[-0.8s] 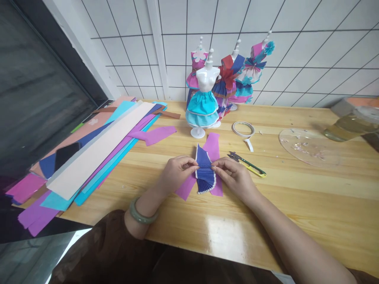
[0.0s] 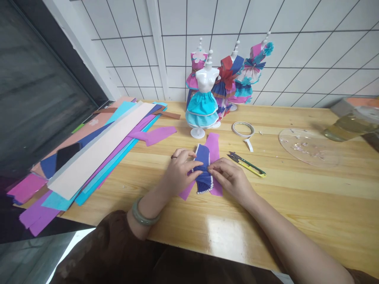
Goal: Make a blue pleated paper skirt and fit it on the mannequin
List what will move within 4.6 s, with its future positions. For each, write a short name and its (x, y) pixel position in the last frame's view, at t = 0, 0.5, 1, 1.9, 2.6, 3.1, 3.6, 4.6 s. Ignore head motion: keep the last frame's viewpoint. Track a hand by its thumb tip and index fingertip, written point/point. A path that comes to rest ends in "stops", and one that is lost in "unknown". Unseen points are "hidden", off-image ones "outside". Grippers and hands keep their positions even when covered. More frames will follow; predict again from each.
left hand: (202, 172)/(204, 166) (202, 170)/(202, 172) (201, 169)/(203, 167) (202, 170)/(203, 167) (201, 168)/(202, 165) (200, 167)/(200, 165) (202, 170)/(200, 166) (203, 167)/(198, 155)
right hand: (212, 171)/(207, 172) (209, 176)/(204, 163) (212, 172)/(207, 170) (213, 171)/(208, 160) (212, 170)/(211, 166) (214, 168)/(213, 166) (215, 169)/(215, 167) (216, 166)/(217, 150)

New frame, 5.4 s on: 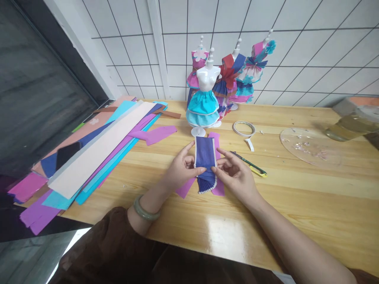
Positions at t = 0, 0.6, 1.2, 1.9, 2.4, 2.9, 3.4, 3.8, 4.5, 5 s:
left hand: (207, 170)/(194, 143) (208, 173)/(197, 145) (205, 167)/(196, 154) (202, 167)/(203, 160) (201, 166)/(202, 164) (201, 167)/(203, 165) (203, 167)/(201, 162) (203, 167)/(200, 163) (203, 168)/(200, 164) (203, 167)/(200, 153)
right hand: (214, 169)/(216, 149) (212, 172)/(215, 144) (214, 168)/(216, 166) (214, 167)/(210, 162) (214, 167)/(212, 167) (214, 168)/(210, 164) (214, 167)/(214, 164) (214, 167)/(215, 164) (215, 166)/(215, 162) (216, 166)/(214, 159)

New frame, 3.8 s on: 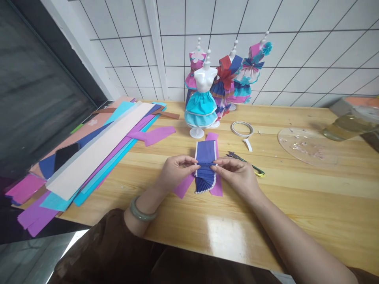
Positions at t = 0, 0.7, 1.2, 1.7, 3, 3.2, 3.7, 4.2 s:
left hand: (201, 168)/(198, 164) (201, 168)/(198, 164) (201, 167)/(198, 154) (199, 167)/(200, 164) stops

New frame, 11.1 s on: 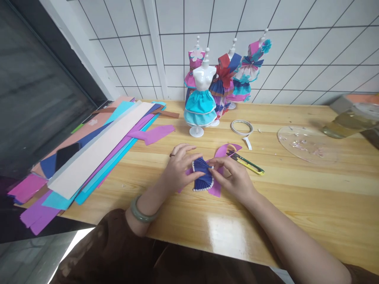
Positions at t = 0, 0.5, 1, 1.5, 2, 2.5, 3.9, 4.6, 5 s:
left hand: (204, 173)/(203, 156) (200, 169)/(200, 169) (200, 170)/(201, 170) (200, 168)/(202, 161) (201, 170)/(201, 161) (199, 167)/(200, 163) (200, 167)/(200, 162) (200, 167)/(197, 164) (199, 167)/(197, 163)
right hand: (213, 170)/(208, 164) (209, 173)/(204, 164) (207, 177)/(201, 160) (211, 171)/(206, 167) (213, 169)/(206, 164) (213, 167)/(211, 162) (213, 166)/(213, 161) stops

